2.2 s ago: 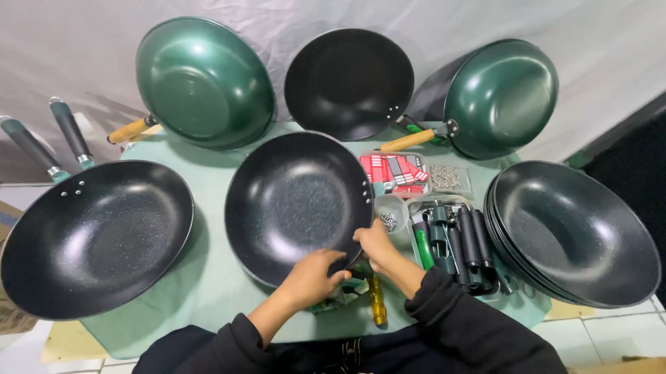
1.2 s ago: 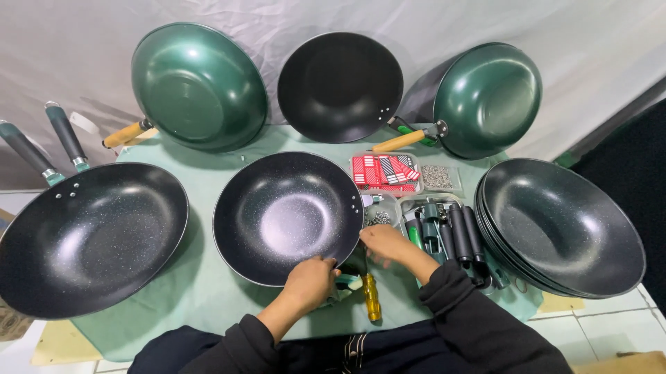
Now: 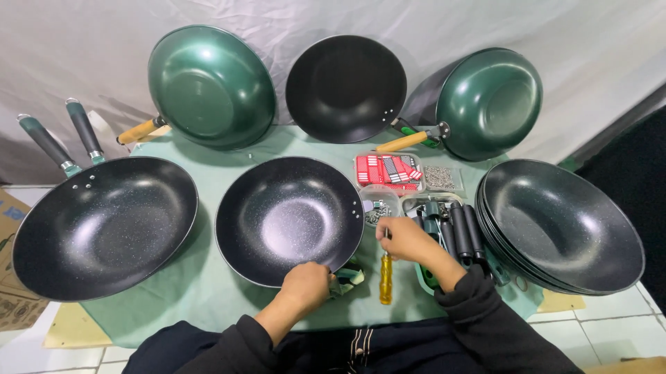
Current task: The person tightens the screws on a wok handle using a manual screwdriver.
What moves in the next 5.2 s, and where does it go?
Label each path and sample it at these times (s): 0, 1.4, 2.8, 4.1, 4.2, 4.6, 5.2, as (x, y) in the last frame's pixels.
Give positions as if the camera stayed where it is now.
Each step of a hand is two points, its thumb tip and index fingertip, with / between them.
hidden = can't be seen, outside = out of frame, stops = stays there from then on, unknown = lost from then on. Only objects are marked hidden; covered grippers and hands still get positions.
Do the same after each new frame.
yellow-handled screwdriver: (386, 268) (311, 210) stops
left hand: (331, 280)/(320, 284) (302, 220)/(298, 214) (299, 220)/(298, 213) (298, 219)/(293, 205) (299, 218)/(294, 206) (297, 218)/(293, 204) (298, 219)/(291, 209)
right hand: (388, 244)/(383, 243) (361, 206)/(360, 208) stops

